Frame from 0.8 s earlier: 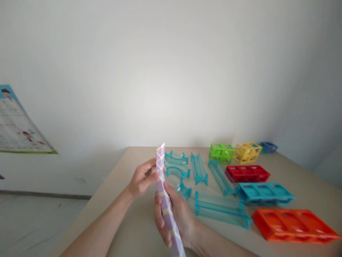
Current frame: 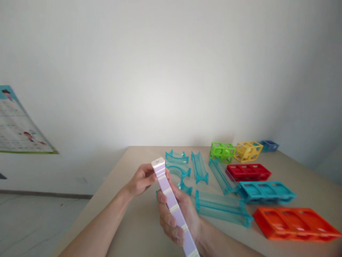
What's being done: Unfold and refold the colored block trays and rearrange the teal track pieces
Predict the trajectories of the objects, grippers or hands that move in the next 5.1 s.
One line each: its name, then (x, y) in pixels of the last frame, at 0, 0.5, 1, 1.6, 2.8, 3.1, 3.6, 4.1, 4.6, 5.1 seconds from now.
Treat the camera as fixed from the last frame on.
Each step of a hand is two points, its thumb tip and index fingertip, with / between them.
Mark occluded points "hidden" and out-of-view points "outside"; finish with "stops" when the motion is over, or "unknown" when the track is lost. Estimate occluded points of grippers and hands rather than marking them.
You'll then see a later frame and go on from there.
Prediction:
purple and white snake puzzle: (172, 204) (168, 203) (166, 204) (165, 198) (160, 193) (162, 191) (167, 192) (167, 194) (164, 199) (167, 197)
left hand: (158, 177)/(166, 176) (158, 177)/(162, 182) (162, 176)/(165, 183) (151, 175)/(162, 165) (161, 166)/(160, 168) (164, 176)/(163, 174) (165, 175)/(166, 167) (167, 180)/(169, 172) (154, 188)/(161, 181) (155, 173)/(162, 162)
right hand: (168, 180)/(163, 199) (164, 182)/(161, 204) (163, 182)/(156, 205) (170, 191)/(167, 210) (161, 186)/(157, 198) (165, 184)/(158, 196) (170, 178)/(161, 190) (170, 178)/(160, 191) (162, 185)/(156, 199) (163, 189)/(155, 199)

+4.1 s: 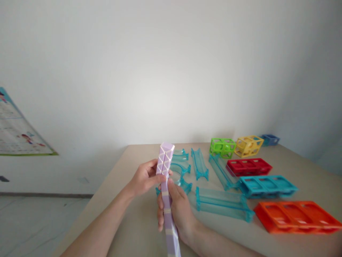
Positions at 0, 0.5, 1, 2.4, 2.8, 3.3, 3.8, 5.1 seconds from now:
purple and white snake puzzle: (166, 191) (163, 197) (166, 195) (160, 190) (152, 182) (146, 184) (150, 197) (174, 178)
left hand: (165, 177)/(167, 169) (153, 186)/(160, 179) (152, 171)/(160, 160) (161, 161)/(161, 157) (148, 151)/(153, 153) (147, 170)/(157, 165) (125, 180)/(154, 185) (160, 179)/(163, 162)
right hand: (169, 176)/(159, 189) (161, 183)/(155, 197) (161, 187)/(154, 197) (161, 180)/(157, 199) (148, 199)/(153, 216) (154, 194)/(146, 222) (151, 204)/(144, 217) (163, 182)/(151, 194)

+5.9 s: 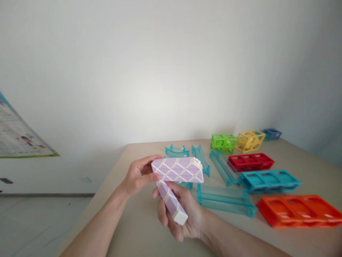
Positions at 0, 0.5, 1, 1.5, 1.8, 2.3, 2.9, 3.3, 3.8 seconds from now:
purple and white snake puzzle: (175, 175) (177, 174) (183, 180) (173, 204) (163, 206) (157, 185) (149, 169) (155, 174) (153, 176)
left hand: (159, 177)/(162, 159) (162, 173)/(164, 163) (170, 175)/(172, 167) (159, 178)/(166, 176) (156, 174)/(164, 169) (160, 171)/(170, 162) (147, 154)/(151, 157) (156, 163)/(156, 158) (157, 172)/(160, 158)
right hand: (166, 185)/(151, 195) (164, 180)/(152, 190) (167, 175)/(160, 194) (165, 180)/(156, 195) (167, 184)/(159, 186) (155, 187)/(154, 185) (137, 224)/(141, 228) (143, 237)/(140, 238) (147, 242)/(140, 242)

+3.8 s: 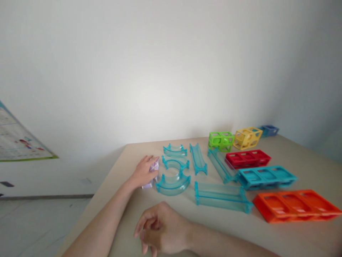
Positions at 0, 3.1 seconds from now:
left hand: (156, 171)/(158, 157) outside/(128, 214)

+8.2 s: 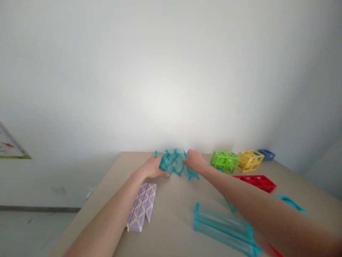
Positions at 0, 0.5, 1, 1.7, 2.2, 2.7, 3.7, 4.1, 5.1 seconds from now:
purple and white snake puzzle: (142, 206) (142, 206) (142, 206) (142, 206) (142, 206) (142, 206) (142, 206) (142, 206) (175, 223)
short curved teal track: hidden (159, 154) (159, 153) (155, 156) (152, 157) (151, 159) (151, 157) (149, 161) (149, 161)
straight teal track: (191, 168) (175, 160) (182, 162) stops
long straight teal track: (231, 205) (231, 205) (229, 193) (172, 151) (192, 162) (198, 163) stops
long straight teal track: (224, 228) (224, 228) (224, 228) (224, 228) (224, 228) (220, 228) (190, 161) stops
right hand: (186, 159)/(188, 156) (163, 154)/(168, 148) (221, 187)/(219, 175) (178, 148)/(176, 143) (188, 156)/(191, 156) (231, 256)/(209, 209) (187, 152)/(190, 149) (169, 201)/(164, 191) (192, 216)/(186, 203)

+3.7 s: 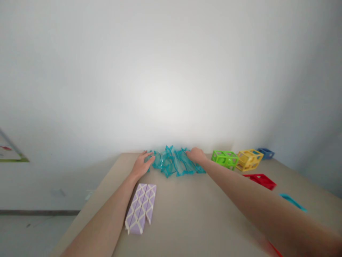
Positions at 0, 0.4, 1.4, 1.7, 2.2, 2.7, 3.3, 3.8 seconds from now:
purple and white snake puzzle: (141, 207) (141, 207) (174, 224) (178, 223) stops
orange block tray: (275, 251) (275, 251) (275, 251) (275, 251) (308, 233) (280, 215) (273, 211) (273, 211)
teal block tray: (291, 202) (291, 202) (291, 202) (291, 202) (291, 213) (262, 197) (257, 193) (257, 193)
red block tray: (259, 181) (259, 181) (259, 181) (259, 181) (259, 181) (248, 181) (244, 179) (244, 179)
yellow block tray: (249, 160) (249, 160) (249, 160) (249, 160) (249, 160) (249, 160) (242, 163) (238, 161)
left hand: (154, 156)/(153, 153) (148, 154)/(148, 152) (170, 189)/(173, 189) stops
right hand: (186, 151)/(188, 149) (168, 201)/(163, 191) (192, 216)/(185, 203) (271, 231)/(270, 200) (264, 212)/(262, 188) (248, 185)/(249, 170) (245, 158)/(239, 156) (232, 160)/(238, 156)

